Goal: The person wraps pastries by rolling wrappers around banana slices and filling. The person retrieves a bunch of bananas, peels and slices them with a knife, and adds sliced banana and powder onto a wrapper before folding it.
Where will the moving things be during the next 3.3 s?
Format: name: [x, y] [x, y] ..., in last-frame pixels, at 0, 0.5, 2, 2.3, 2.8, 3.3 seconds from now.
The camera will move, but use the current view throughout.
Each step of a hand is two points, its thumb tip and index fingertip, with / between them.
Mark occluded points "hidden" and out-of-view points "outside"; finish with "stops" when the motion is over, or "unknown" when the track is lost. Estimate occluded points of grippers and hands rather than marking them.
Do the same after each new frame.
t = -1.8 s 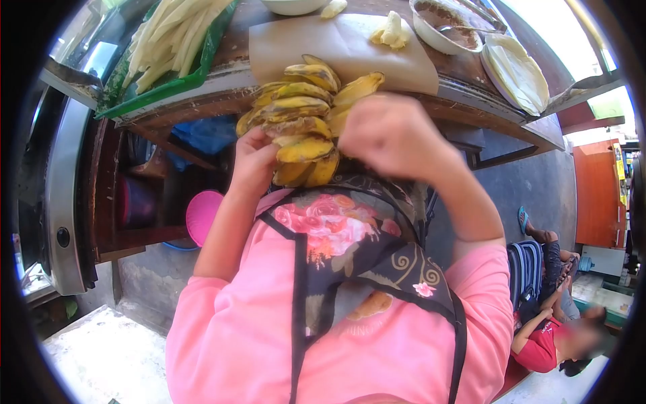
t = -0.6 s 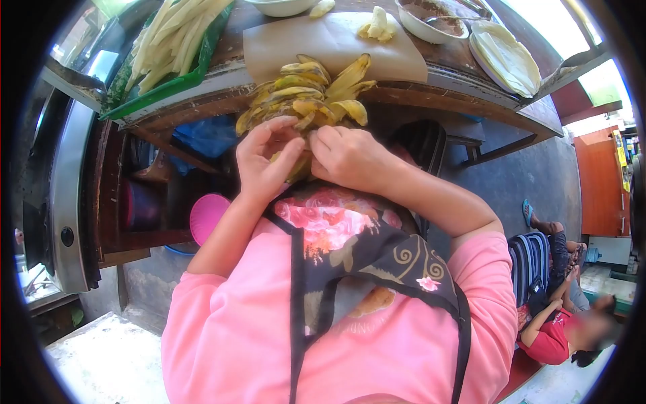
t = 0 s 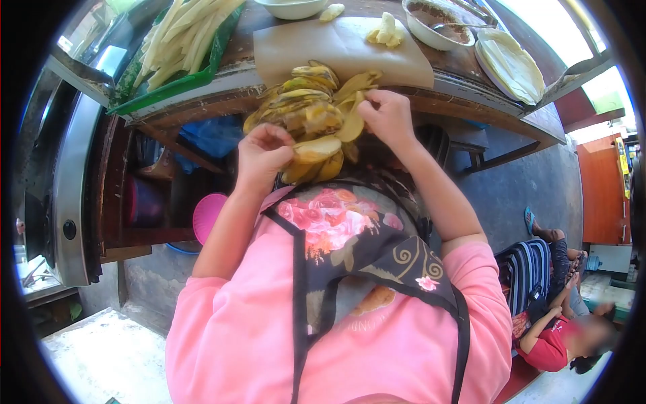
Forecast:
bunch of yellow bananas: [306, 121] [308, 114] [304, 126] [289, 134] [219, 186] hidden
peeled banana: [318, 147] [321, 150] [334, 42] stops
left hand: [290, 151]/[284, 138] [305, 153]/[294, 133] [266, 153]/[242, 135] [270, 153]/[251, 125] [195, 217]/[179, 168] [56, 282]/[28, 171]
right hand: [361, 103]/[364, 103] [319, 166]/[333, 134] [355, 100]/[366, 84] [306, 123]/[313, 101] [224, 200]/[205, 141] unknown

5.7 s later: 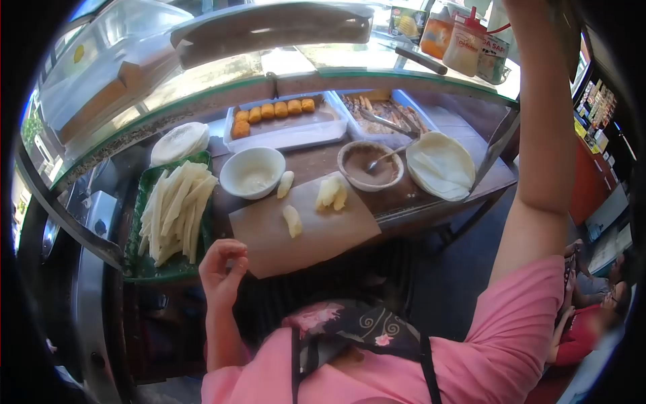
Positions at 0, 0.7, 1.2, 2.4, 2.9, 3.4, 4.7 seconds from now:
small kitchen knife: [416, 58] [483, 137] [314, 222] stops
peeled banana: [323, 196] [323, 196] [323, 196] [323, 196] [323, 196] [323, 196] [294, 222]

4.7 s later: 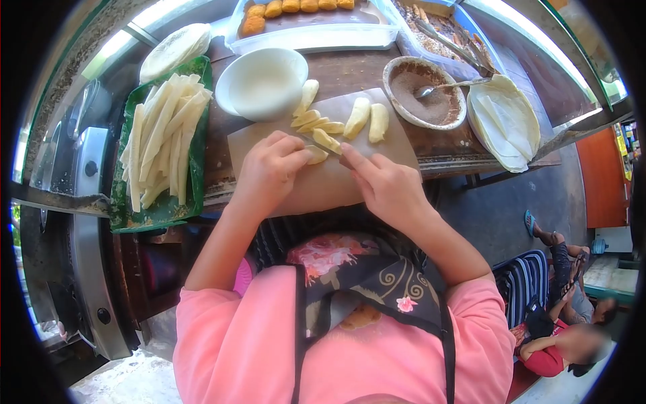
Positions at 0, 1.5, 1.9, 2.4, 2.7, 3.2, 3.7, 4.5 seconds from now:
small kitchen knife: [345, 160] [353, 166] [349, 164] [363, 175] [339, 166] [346, 159] [331, 160] [331, 159]
peeled banana: [356, 118] [356, 118] [356, 118] [356, 118] [366, 113] [317, 157] [315, 161] [310, 159]
left hand: [296, 163]/[306, 154] [305, 156]/[310, 151] [303, 158]/[310, 151] [323, 133]/[321, 123] [368, 111]/[354, 105] [297, 163]/[310, 152] [305, 161]/[311, 150] [304, 159]/[306, 151]
right hand: [359, 174]/[346, 147] [371, 180]/[359, 153] [369, 181]/[355, 154] [384, 191]/[372, 166] [354, 184]/[342, 161] [360, 175]/[349, 146] [349, 178]/[337, 151] [349, 176]/[339, 149]

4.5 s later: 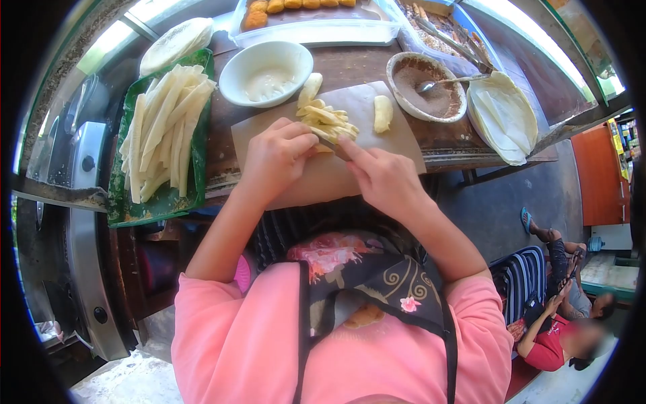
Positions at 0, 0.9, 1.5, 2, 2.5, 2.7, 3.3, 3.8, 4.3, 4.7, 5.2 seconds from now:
small kitchen knife: [337, 149] [334, 153] [337, 174] [347, 148] [332, 144] [347, 155] [342, 149] [336, 152] [330, 150] [352, 167] [328, 160]
peeled banana: [383, 113] [383, 113] [382, 109] [311, 151] [315, 146] [315, 144] [316, 146] [318, 146] [314, 145] hidden hidden
left hand: [310, 150]/[312, 141] [304, 149]/[310, 144] [388, 113]/[372, 103] [298, 145]/[306, 134] [299, 150]/[305, 140] [296, 149]/[304, 141] [303, 149]/[309, 141] [304, 150]/[310, 143] [304, 150]/[308, 145] [324, 87]/[320, 72] [318, 74]/[316, 67]
right hand: [354, 167]/[345, 139] [353, 170]/[341, 145] [354, 186]/[344, 163] [360, 159]/[352, 136] [354, 166]/[337, 139] [368, 174]/[352, 149] [360, 169]/[349, 142] [355, 168]/[343, 141] [347, 170]/[337, 145] [373, 187]/[365, 163] [344, 170]/[333, 151]

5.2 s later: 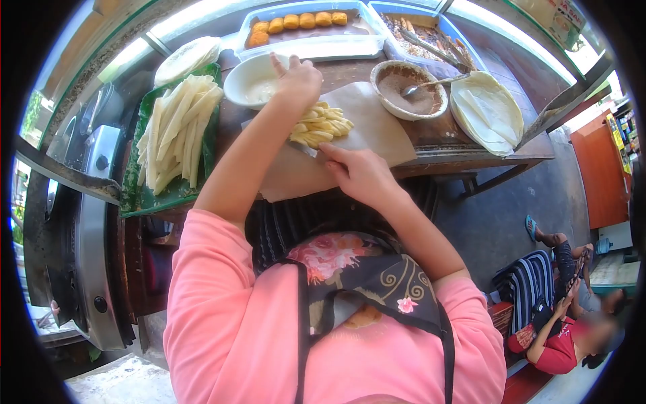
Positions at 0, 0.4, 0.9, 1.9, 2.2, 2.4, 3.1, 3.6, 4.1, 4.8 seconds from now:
small kitchen knife: [319, 156] [326, 148] [310, 148] [323, 157] [312, 152] [325, 156] [312, 152] [304, 159] [358, 111] [332, 117]
peeled banana: [303, 96] [294, 142] [295, 148] [294, 146] [296, 148] [292, 145] [294, 146] hidden hidden hidden
pile of banana slices: [322, 125] [322, 125] [322, 125] [322, 125] [322, 125] [322, 125] [322, 125] [322, 125] [332, 112] [336, 103]
left hand: [311, 85]/[310, 79] [296, 148]/[292, 127] [288, 151]/[286, 140] [285, 149]/[285, 140] [291, 150]/[291, 142] [283, 146]/[284, 141] [286, 149]/[286, 144] [260, 146]/[262, 131] [276, 135]/[257, 113] [261, 140]/[263, 114]
right hand: [333, 164]/[323, 148] [337, 159]/[329, 138] [328, 167]/[316, 143] [335, 169]/[325, 147] [327, 166]/[315, 143] [339, 167]/[326, 144] [328, 166]/[315, 143] [322, 173]/[313, 149] [371, 133]/[366, 105] [341, 140]/[333, 118]

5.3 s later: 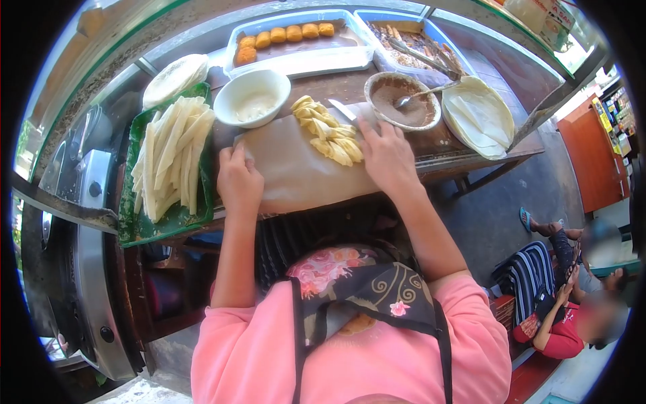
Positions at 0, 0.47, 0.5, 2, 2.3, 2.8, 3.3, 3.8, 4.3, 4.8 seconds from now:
round thin pastry wrapper: [478, 117] [478, 117] [478, 117] [289, 148] [216, 116] [288, 167] stops
round thin pastry wrapper: hidden hidden hidden [311, 200] [377, 130] [458, 107] stops
single banana slice: hidden hidden hidden hidden hidden hidden hidden [320, 111] [276, 165] [288, 182]
left hand: [248, 161]/[242, 141] [256, 160]/[230, 132] [260, 160]/[235, 131] [281, 126]/[281, 112] [171, 98]/[183, 94] [284, 202]/[294, 181] [315, 329]/[327, 300] [370, 296]/[368, 273] [294, 240]/[298, 229] [289, 215]/[288, 201]
right hand: [369, 142]/[363, 117] [491, 115]/[494, 110] [490, 115]/[493, 111] [313, 189]/[295, 182] [396, 138]/[398, 145] [381, 126]/[379, 115] [322, 127]/[334, 118] [326, 112]/[327, 108] [299, 162]/[278, 152] [423, 91]/[415, 88]

